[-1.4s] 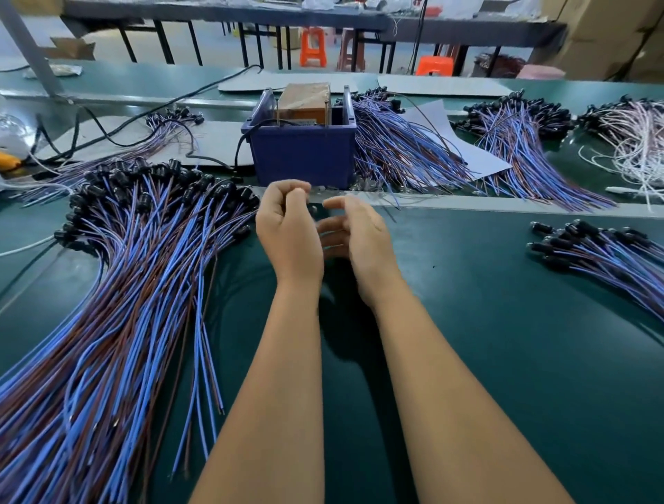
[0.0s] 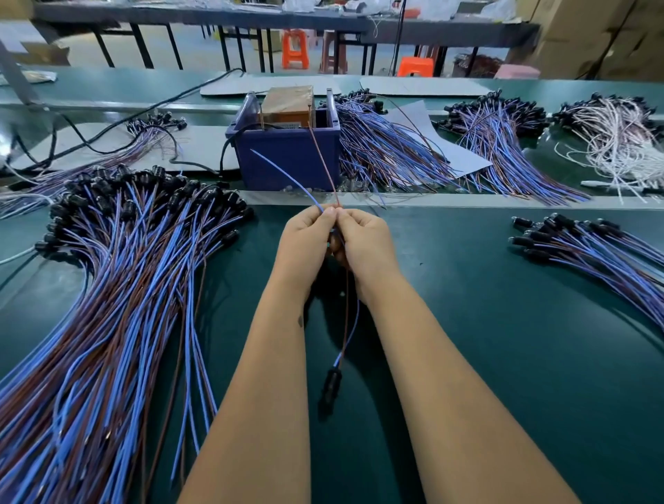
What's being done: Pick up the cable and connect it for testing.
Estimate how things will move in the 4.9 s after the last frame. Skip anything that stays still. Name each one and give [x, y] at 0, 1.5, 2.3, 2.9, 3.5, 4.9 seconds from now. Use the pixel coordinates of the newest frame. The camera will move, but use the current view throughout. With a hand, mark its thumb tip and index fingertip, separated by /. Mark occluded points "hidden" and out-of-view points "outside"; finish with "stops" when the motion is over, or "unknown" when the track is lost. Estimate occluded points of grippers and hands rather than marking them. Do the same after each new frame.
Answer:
blue and brown cable with bulb socket: [348, 272] [311, 286] [310, 286] [308, 287] [307, 288] [322, 252]
left hand: [332, 212]/[350, 215] [287, 212]/[296, 228] [281, 213]/[293, 218] [277, 212]/[286, 216] [276, 213]/[287, 218] [295, 203]/[301, 217]
right hand: [337, 213]/[318, 220] [332, 216]/[324, 220] [333, 213]/[323, 216] [331, 215]/[320, 215] [328, 214]/[316, 212] [304, 236]/[303, 205]

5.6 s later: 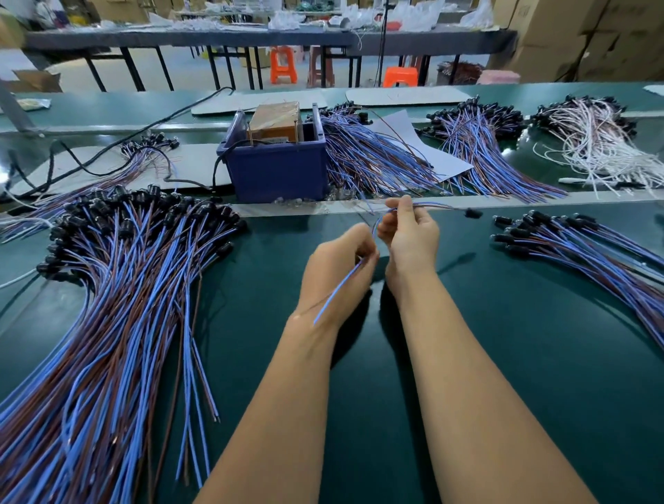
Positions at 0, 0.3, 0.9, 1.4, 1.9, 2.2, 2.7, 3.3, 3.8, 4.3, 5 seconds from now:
blue and brown cable with bulb socket: [380, 222] [478, 298] hidden hidden hidden hidden hidden hidden hidden hidden hidden
blue and brown cable with bulb socket: hidden hidden hidden hidden hidden hidden [210, 268] [278, 232] [363, 242] [340, 262] [333, 275]
left hand: [372, 256]/[368, 260] [476, 300]/[489, 295] [513, 305]/[531, 301] [318, 242]/[336, 241] [282, 240]/[270, 229] [263, 246]/[241, 235] [261, 211]/[265, 202] [340, 256]/[358, 274] [312, 221]/[330, 224] [305, 223]/[318, 226] [276, 224]/[291, 238]
right hand: [402, 199]/[387, 205] [470, 211]/[460, 227] [595, 249]/[630, 214] [327, 234]/[332, 207] [324, 243]/[317, 231] [317, 247]/[306, 243] [321, 239]/[306, 241] [345, 211]/[319, 225] [347, 221]/[339, 220] [336, 225]/[331, 233] [333, 232]/[327, 234]

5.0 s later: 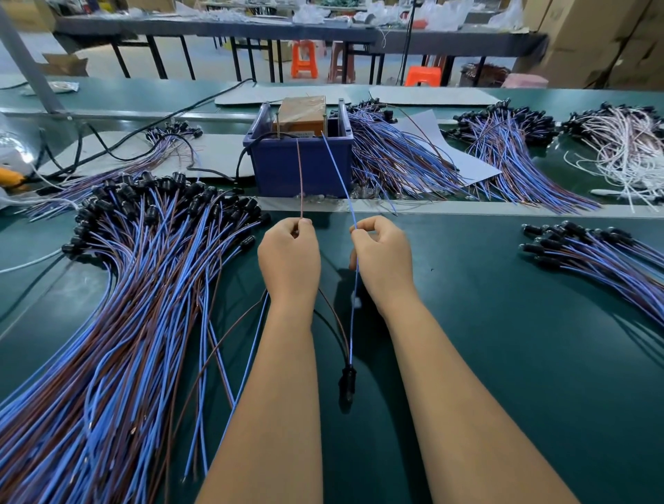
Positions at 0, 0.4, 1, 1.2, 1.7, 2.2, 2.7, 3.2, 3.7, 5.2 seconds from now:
blue and brown cable with bulb socket: [354, 275] [354, 276] [354, 278] [354, 279] [349, 280] [336, 261] [339, 214] [436, 248] [646, 306] hidden
blue and brown cable with bulb socket: [255, 333] [255, 333] [255, 333] [255, 333] [255, 333] [255, 333] [255, 333] [255, 333] [255, 333] [213, 310]
left hand: [299, 220]/[314, 235] [286, 217]/[303, 229] [280, 218]/[297, 227] [279, 219]/[300, 224] [292, 218]/[308, 228] [325, 210]/[341, 215] [318, 204]/[318, 211] [450, 265]/[449, 268] [588, 360]/[651, 355] [299, 248]/[307, 235]
right hand: [357, 231]/[350, 233] [359, 233]/[354, 235] [363, 232]/[355, 235] [362, 232]/[355, 235] [353, 233]/[348, 234] [348, 228]/[335, 219] [346, 209]/[332, 203] [436, 224]/[422, 223] [649, 255]/[640, 271] [359, 236]/[348, 231]

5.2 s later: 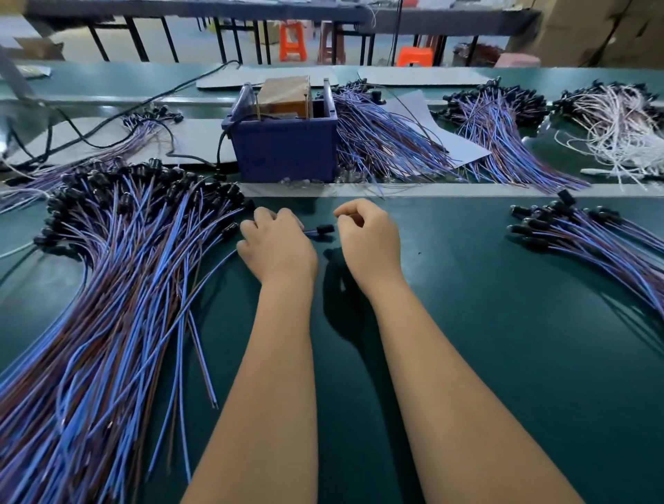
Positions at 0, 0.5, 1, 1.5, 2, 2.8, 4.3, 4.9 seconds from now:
blue and brown cable with bulb socket: [192, 299] [235, 250] [382, 253] [335, 270] [332, 258] [314, 265] stops
left hand: [283, 234]/[292, 221] [310, 187]/[326, 186] [366, 231]/[380, 275] [317, 203]/[334, 214] [316, 209]/[334, 226] [295, 193]/[307, 196] [263, 196]/[278, 194] [263, 196]/[277, 193]
right hand: [344, 220]/[332, 216] [371, 193]/[338, 211] [353, 203]/[347, 201] [332, 229]/[313, 223] [324, 212]/[321, 206] [325, 198]/[317, 201] [329, 202]/[324, 212] [330, 200]/[323, 207]

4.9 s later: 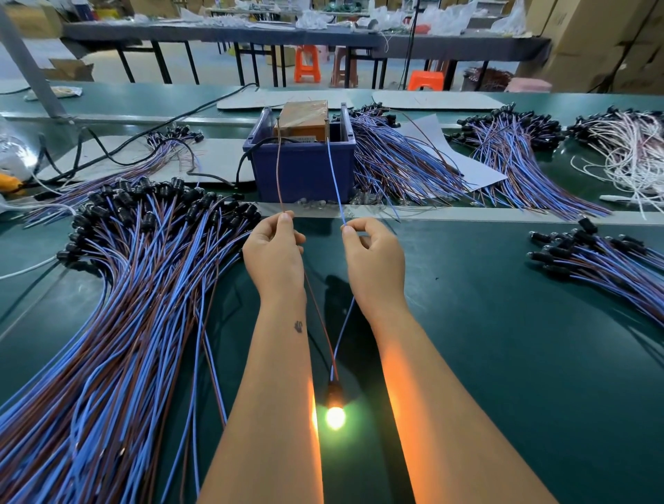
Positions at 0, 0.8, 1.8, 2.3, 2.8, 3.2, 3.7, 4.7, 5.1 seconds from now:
blue and brown cable with bulb socket: [331, 291] [331, 293] [327, 240] [369, 234] [532, 301] hidden hidden hidden hidden
left hand: [281, 218]/[295, 215] [283, 217]/[297, 217] [298, 208]/[303, 225] [346, 220]/[350, 228] [543, 311]/[540, 309] outside [340, 234]/[344, 220] [267, 248]/[258, 239] [264, 247]/[260, 230]
right hand: [348, 224]/[341, 231] [349, 224]/[342, 232] [307, 239]/[312, 209] [443, 214]/[424, 222] [494, 223]/[481, 241] [647, 277]/outside [371, 261]/[377, 221] [329, 264]/[316, 254] [327, 260]/[316, 254]

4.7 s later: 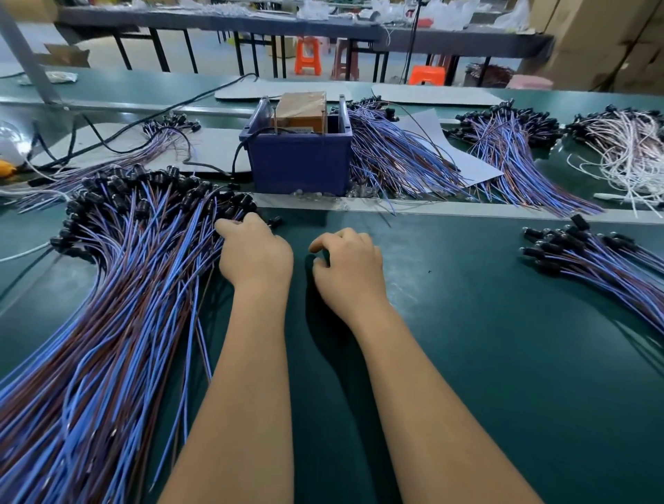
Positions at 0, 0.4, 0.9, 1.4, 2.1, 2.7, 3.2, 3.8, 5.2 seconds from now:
blue and brown cable with bulb socket: [202, 291] [211, 282] [252, 266] [372, 252] [344, 271] [339, 265] [329, 270] [328, 273] [324, 276]
left hand: [261, 238]/[253, 229] [259, 237]/[255, 220] [338, 194]/[369, 233] [327, 218]/[352, 242] [286, 206]/[305, 205] [311, 216]/[321, 196] [292, 215]/[309, 209] [291, 222]/[307, 213] [273, 228]/[288, 213]
right hand: [323, 255]/[310, 245] [321, 251]/[310, 245] [355, 202]/[316, 223] [361, 223]/[356, 216] [360, 214]/[353, 223] [353, 203]/[344, 212] [347, 214]/[339, 225] [358, 220]/[350, 230] [367, 221]/[354, 227]

